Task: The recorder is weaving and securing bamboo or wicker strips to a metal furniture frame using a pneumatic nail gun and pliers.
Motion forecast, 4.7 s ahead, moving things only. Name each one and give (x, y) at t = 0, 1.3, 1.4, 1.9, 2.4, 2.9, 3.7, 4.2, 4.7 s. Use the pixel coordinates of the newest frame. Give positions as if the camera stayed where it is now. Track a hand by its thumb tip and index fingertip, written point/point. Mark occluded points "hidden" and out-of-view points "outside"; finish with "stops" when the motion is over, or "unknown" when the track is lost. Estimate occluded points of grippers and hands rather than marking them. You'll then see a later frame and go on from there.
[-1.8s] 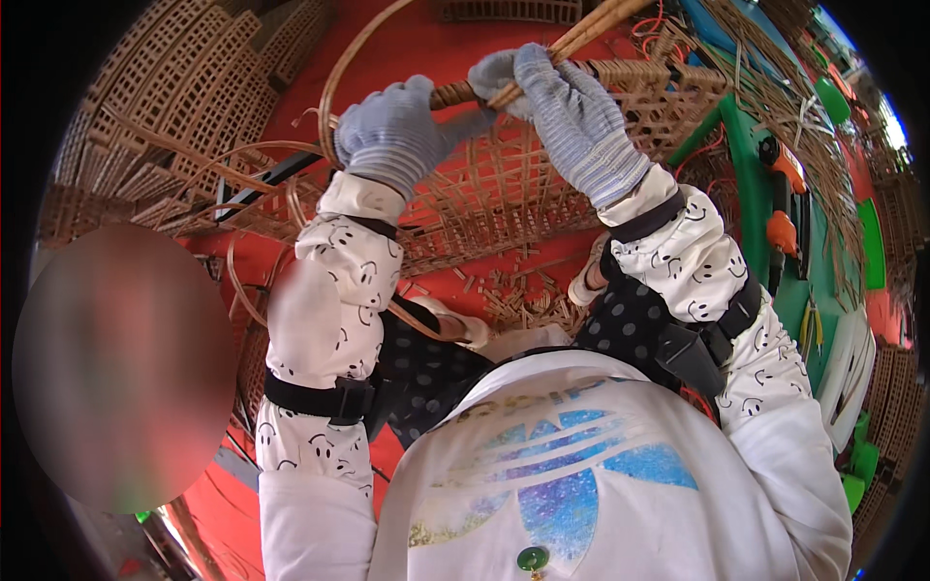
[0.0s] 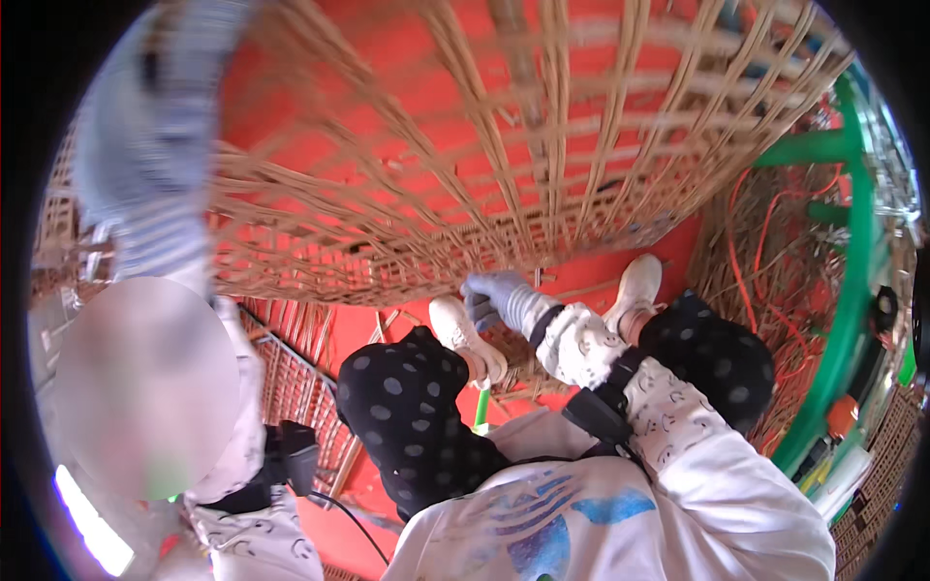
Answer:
woven wicker panel on black metal frame: (494, 174) (418, 560) (419, 559) (446, 574) (440, 580) outside (420, 557) (425, 554) outside
brown wicker strip: hidden hidden hidden hidden (223, 431) (406, 566) (358, 531) (367, 480) outside
left hand: (257, 36)/(191, 44) (483, 576)/(393, 558) (484, 576)/(395, 558) (476, 574)/(410, 575) (427, 568)/outside (398, 577)/(423, 557) (431, 546)/(423, 545) (458, 521)/(443, 508) outside

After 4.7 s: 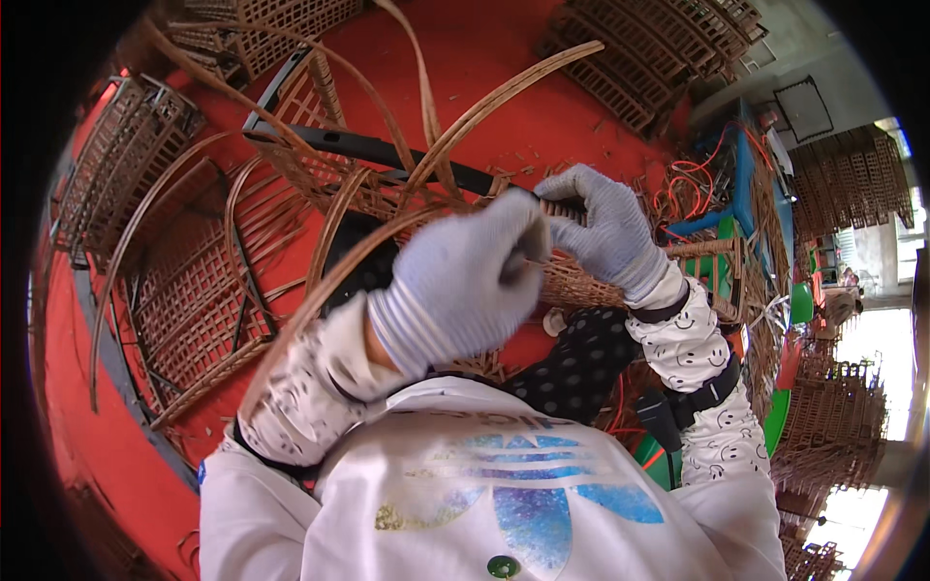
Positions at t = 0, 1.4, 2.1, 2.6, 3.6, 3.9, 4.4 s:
woven wicker panel on black metal frame: (530, 261) (508, 261) (498, 257) (494, 250) (506, 265) (509, 265) (475, 247)
brown wicker strip: (541, 225) (501, 203) (520, 211) (504, 197) (506, 205) (505, 207) (512, 194)
left hand: (529, 265)/(526, 249) (507, 284)/(506, 263) (544, 168)/(544, 147) (545, 136)/(540, 110) (489, 281)/(489, 264) (508, 265)/(512, 250) (494, 147)/(508, 124)
right hand: (535, 225)/(544, 191) (522, 232)/(529, 206) (520, 233)/(536, 206) (513, 220)/(527, 193) (510, 226)/(516, 202) (512, 227)/(516, 203) (493, 229)/(524, 205)

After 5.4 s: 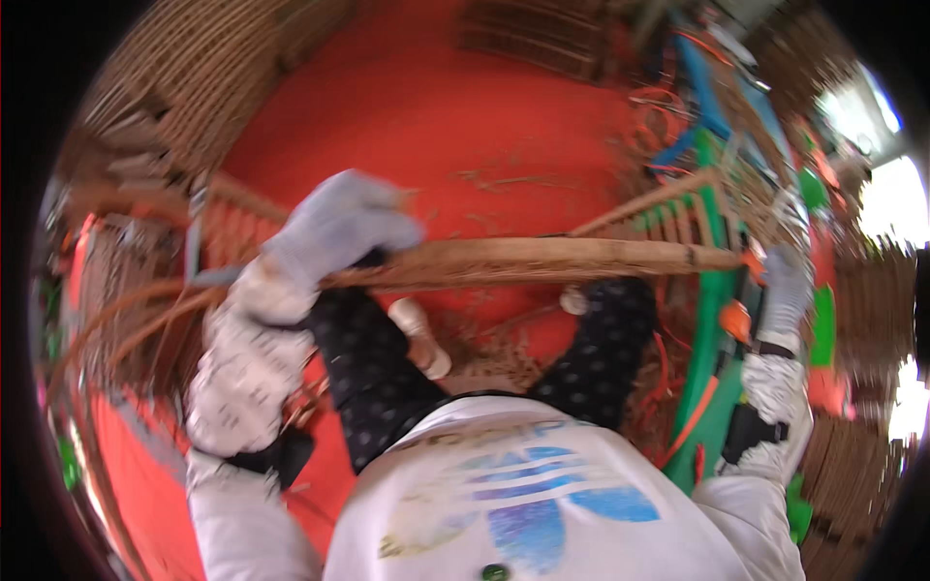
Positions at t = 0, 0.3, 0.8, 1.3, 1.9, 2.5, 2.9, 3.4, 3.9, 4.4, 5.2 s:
woven wicker panel on black metal frame: (472, 264) (530, 255) (445, 267) (433, 281) (408, 289) (410, 290) (419, 291) (425, 291) (471, 276) (467, 269) (559, 263)
orange pneumatic nail gun: (745, 295) (745, 295) (759, 290) (534, 344) (227, 354) (202, 360) (197, 345) (352, 360) (777, 342) (740, 317) (740, 310)
brown wicker strip: (403, 203) (372, 207) (395, 211) (409, 203) hidden hidden hidden (414, 202) (412, 233) (403, 223) (401, 232)
left hand: (408, 233)/(394, 244) (386, 227)/(376, 238) (403, 242)/(393, 246) (425, 232)/(399, 239) (425, 231)/(418, 228) (431, 235)/(411, 234) (422, 227)/(421, 228) (427, 231)/(415, 235) (432, 274)/(421, 248) (433, 253)/(427, 250) (375, 275)/(392, 222)
right hand: (771, 252)/(773, 245) (766, 304)/(775, 307) (751, 287)/(759, 280) (776, 354)/(767, 275) (615, 334)/(555, 260) (542, 366)/(553, 322) (526, 348)/(524, 284) (634, 329)/(630, 281) (765, 327)/(772, 328) (731, 300)/(750, 302) (736, 421)/(766, 421)

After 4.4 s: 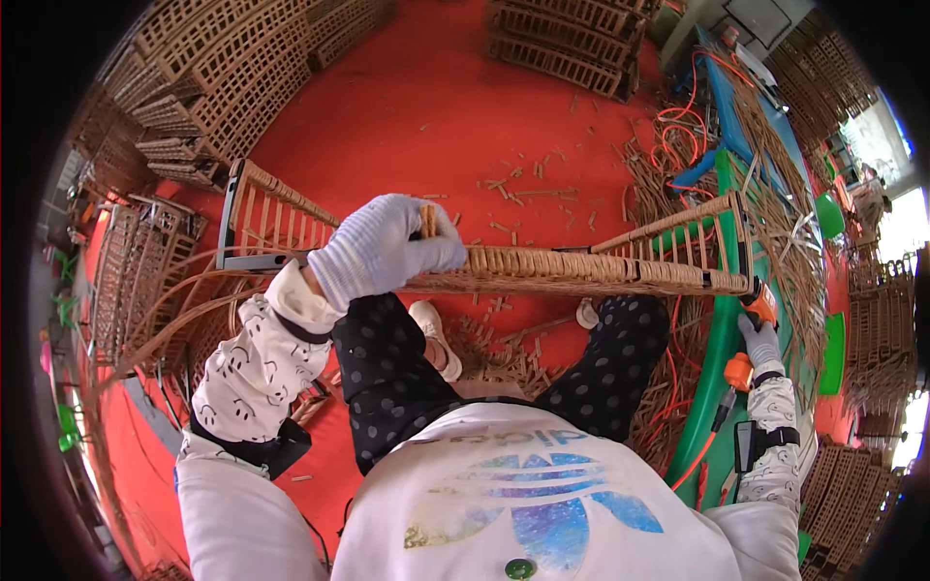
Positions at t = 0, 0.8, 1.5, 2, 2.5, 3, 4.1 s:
woven wicker panel on black metal frame: (487, 270) (576, 273) (460, 275) (418, 282) (422, 282) (458, 250) (463, 245)
yellow-handled pliers: (753, 427) (753, 427) (776, 287) (505, 248) (489, 241) (781, 268) hidden
brown wicker strip: (429, 222) (427, 229) (425, 236) (432, 243) (432, 243) hidden hidden
brown wicker strip: hidden hidden hidden hidden hidden (361, 135) (463, 98)
left hand: (456, 252)/(450, 250) (398, 269)/(419, 220) (418, 210)/(427, 210) (423, 211)/(434, 211) (421, 206)/(431, 206) (333, 221)/(335, 203) (464, 185)/(458, 170)
right hand: (744, 321)/(762, 324) (741, 443)/(771, 444) (766, 318)/(785, 279) (547, 278)/(535, 202) (529, 261)/(526, 206) (763, 276)/(782, 266) (452, 134)/(465, 127)

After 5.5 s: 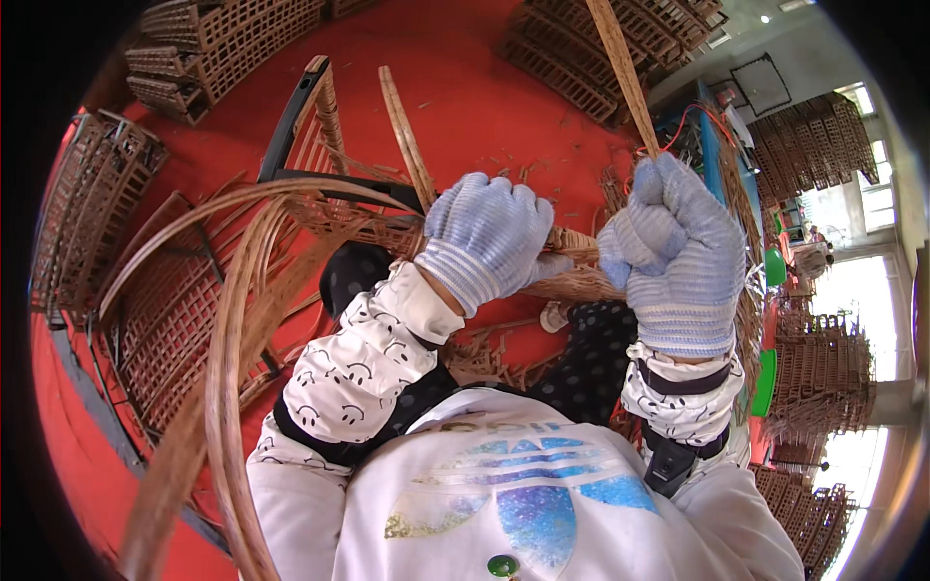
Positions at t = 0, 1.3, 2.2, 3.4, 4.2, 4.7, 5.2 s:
woven wicker panel on black metal frame: (501, 261) (499, 267) (519, 273) (493, 250) (515, 270) (523, 269) (510, 262)
brown wicker strip: (639, 123) (548, 217) (549, 224) (515, 368) (565, 296) (556, 218) (508, 282)
left hand: (555, 264)/(522, 225) (536, 223)/(549, 218) (519, 256)/(525, 231) (498, 336)/(494, 324) (610, 340)/(609, 341) (621, 172)/(598, 182) (491, 316)/(481, 304)
right hand: (669, 166)/(638, 182) (543, 240)/(546, 198) (550, 234)/(530, 215) (589, 320)/(592, 286) (540, 288)/(548, 252) (513, 279)/(547, 245) (534, 250)/(549, 221)

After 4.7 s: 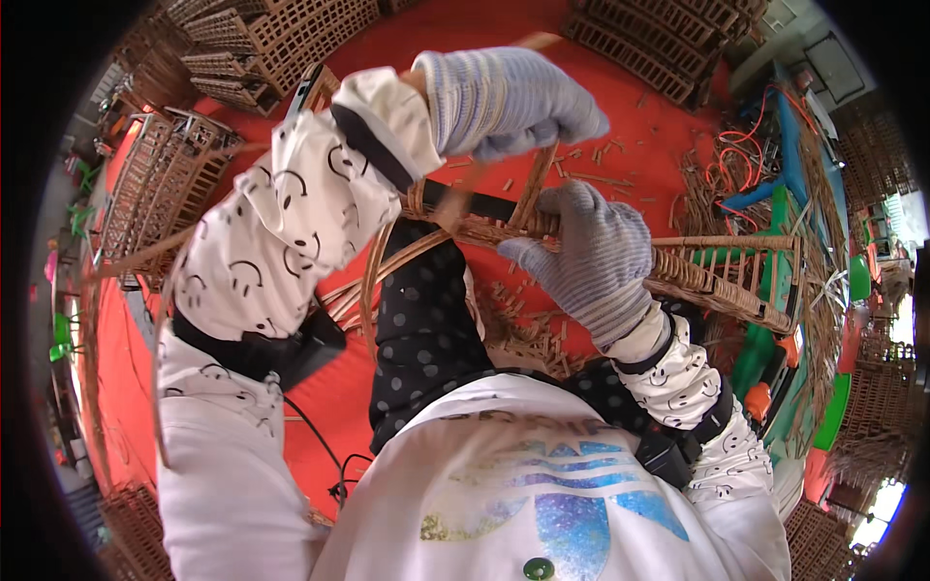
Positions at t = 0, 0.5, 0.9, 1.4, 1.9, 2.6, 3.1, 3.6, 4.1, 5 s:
woven wicker panel on black metal frame: (523, 240) (511, 231) (522, 211) (517, 160) (521, 157) (519, 184) (528, 218) (516, 225) (510, 228) (519, 227)
brown wicker strip: (536, 177) (469, 246) (526, 211) (537, 184) (533, 191) (509, 137) (542, 159) (544, 194) (546, 242) (522, 182)
brown wicker strip: (392, 264) (392, 264) (490, 211) (450, 164) (502, 182) (480, 145) (539, 164) hidden hidden (519, 185)
left hand: (610, 119)/(584, 134) (443, 280)/(442, 269) (518, 244)/(506, 255) (534, 251)/(509, 244) (581, 212)/(561, 218) (698, 149)/(659, 186) (542, 132)/(522, 135) (554, 55)/(548, 41) (534, 220)/(537, 208) (531, 148)/(511, 143)
right hand: (513, 250)/(551, 213) (539, 219)/(552, 187) (549, 193)/(550, 154) (567, 137)/(558, 99) (562, 137)/(553, 100) (553, 178)/(556, 156) (524, 202)/(564, 186) (525, 203)/(549, 187) (534, 206)/(544, 184) (528, 228)/(544, 177)

